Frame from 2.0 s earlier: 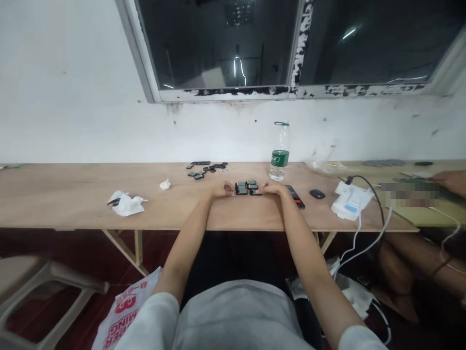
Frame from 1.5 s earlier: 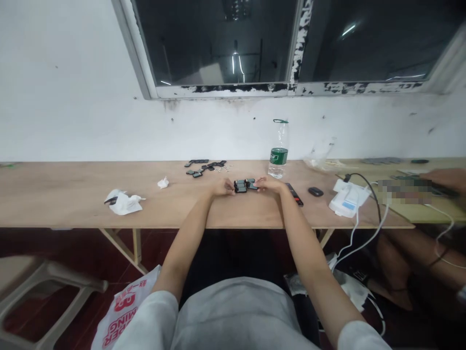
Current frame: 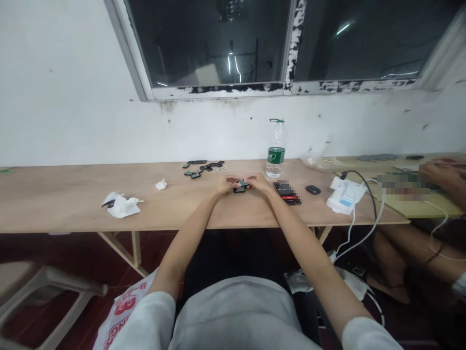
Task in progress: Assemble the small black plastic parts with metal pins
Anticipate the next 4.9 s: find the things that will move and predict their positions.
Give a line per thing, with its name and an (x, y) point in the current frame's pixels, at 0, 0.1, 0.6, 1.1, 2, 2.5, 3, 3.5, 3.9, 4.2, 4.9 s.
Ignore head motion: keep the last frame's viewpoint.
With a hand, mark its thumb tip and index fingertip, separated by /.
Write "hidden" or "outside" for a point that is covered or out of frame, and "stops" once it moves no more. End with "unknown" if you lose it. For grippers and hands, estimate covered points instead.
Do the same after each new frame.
left hand: (241, 186)/(240, 181) (242, 186)/(240, 181) (244, 193)/(243, 187) (244, 192)/(243, 187) (235, 182)/(232, 183) (232, 196)/(231, 191) (231, 195)/(232, 191) (231, 193)/(231, 190) (231, 193)/(231, 190) (232, 192)/(231, 189) (235, 182)/(236, 181)
right hand: (243, 182)/(245, 181) (247, 182)/(248, 182) (246, 187)/(245, 181) (243, 182)/(241, 179) (239, 190)/(239, 189) (240, 190)/(238, 187) (240, 183)/(236, 185) (238, 187)/(236, 185) (237, 188)/(235, 187) (236, 190)/(238, 190) (238, 178)/(238, 180)

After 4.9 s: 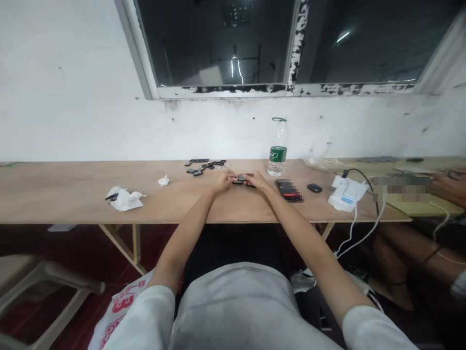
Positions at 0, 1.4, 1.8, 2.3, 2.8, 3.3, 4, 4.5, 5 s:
left hand: (237, 179)/(238, 179) (239, 191)/(241, 188) (235, 186)/(233, 184) (230, 191)/(227, 188) (235, 181)/(235, 179) (236, 179)/(236, 178) (239, 183)/(240, 177) (240, 182)/(240, 184) (248, 186)/(245, 178)
right hand: (240, 176)/(239, 177) (249, 184)/(247, 186) (245, 180)/(242, 183) (242, 180)/(241, 183) (241, 178)/(239, 176) (237, 175)/(238, 175) (237, 179)/(239, 178) (247, 176)/(244, 174) unknown

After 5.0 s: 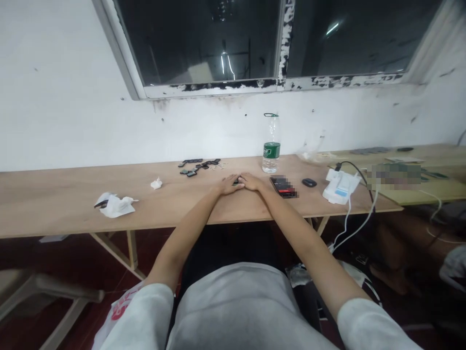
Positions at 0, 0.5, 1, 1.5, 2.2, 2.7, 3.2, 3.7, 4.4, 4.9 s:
left hand: (243, 185)/(240, 177) (239, 184)/(236, 179) (242, 186)/(238, 178) (243, 185)/(241, 176) (238, 177)/(244, 174) (235, 176)/(243, 174) (229, 174)/(231, 174) (223, 183)/(226, 179) (227, 175)/(228, 176) (233, 179)/(239, 174)

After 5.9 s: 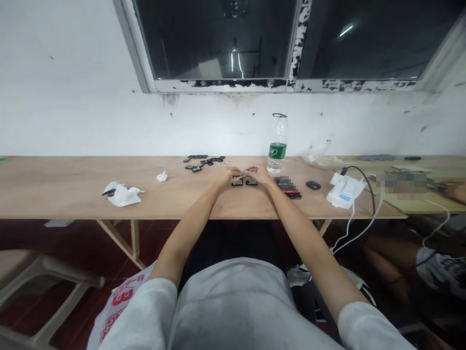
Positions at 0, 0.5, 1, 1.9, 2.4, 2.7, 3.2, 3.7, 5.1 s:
small black plastic part with grey face: (237, 183) (237, 183) (237, 183) (237, 183) (236, 184) (235, 184) (236, 184) (238, 175) (242, 173)
left hand: (241, 177)/(243, 178) (241, 175)/(244, 175) (230, 166)/(234, 166) (229, 178)/(227, 175) (224, 177)/(225, 175) (222, 177)/(225, 174) (222, 176)/(225, 175) (235, 173)/(234, 174) (241, 177)/(243, 176)
right hand: (239, 172)/(246, 171) (241, 169)/(248, 169) (243, 171)/(250, 169) (241, 182)/(241, 182) (237, 187)/(240, 187) (236, 188)/(240, 186) (237, 187)/(237, 184) (238, 173)/(242, 174) (240, 171)/(244, 171)

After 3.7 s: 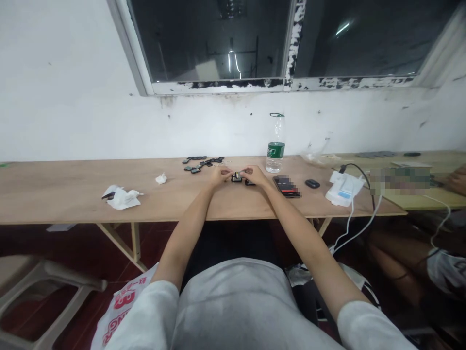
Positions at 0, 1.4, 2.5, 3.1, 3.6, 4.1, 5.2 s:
small black plastic part with grey face: (237, 175) (241, 174) (239, 181) stops
left hand: (234, 173)/(233, 175) (240, 177)/(242, 176) (225, 173)/(225, 169) (225, 182)/(224, 177) (234, 178)/(233, 178) (241, 186)/(240, 185) (238, 176)/(241, 175)
right hand: (237, 174)/(241, 174) (239, 171)/(243, 172) (237, 181)/(240, 180) (250, 176)/(245, 175) (256, 178)/(254, 176) (258, 178)/(256, 172) (240, 172)/(243, 169)

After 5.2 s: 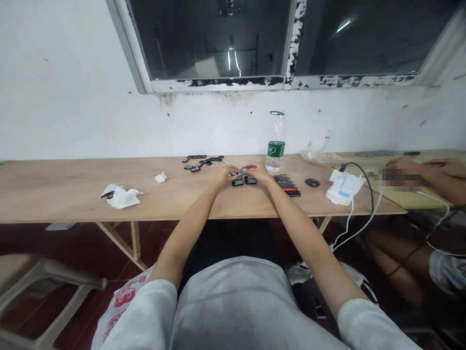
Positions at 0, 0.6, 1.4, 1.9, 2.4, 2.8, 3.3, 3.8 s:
left hand: (237, 175)/(240, 174) (238, 173)/(241, 174) (226, 168)/(225, 167) (221, 181)/(219, 176) (217, 173)/(217, 172) (218, 176)/(219, 174) (233, 173)/(231, 174) (235, 174)/(237, 172)
right hand: (240, 171)/(243, 168) (240, 169)/(244, 167) (252, 169)/(253, 168) (249, 172)/(246, 171) (238, 180)/(238, 180) (241, 179)/(238, 176) (239, 174)/(238, 172) (239, 170)/(241, 168)

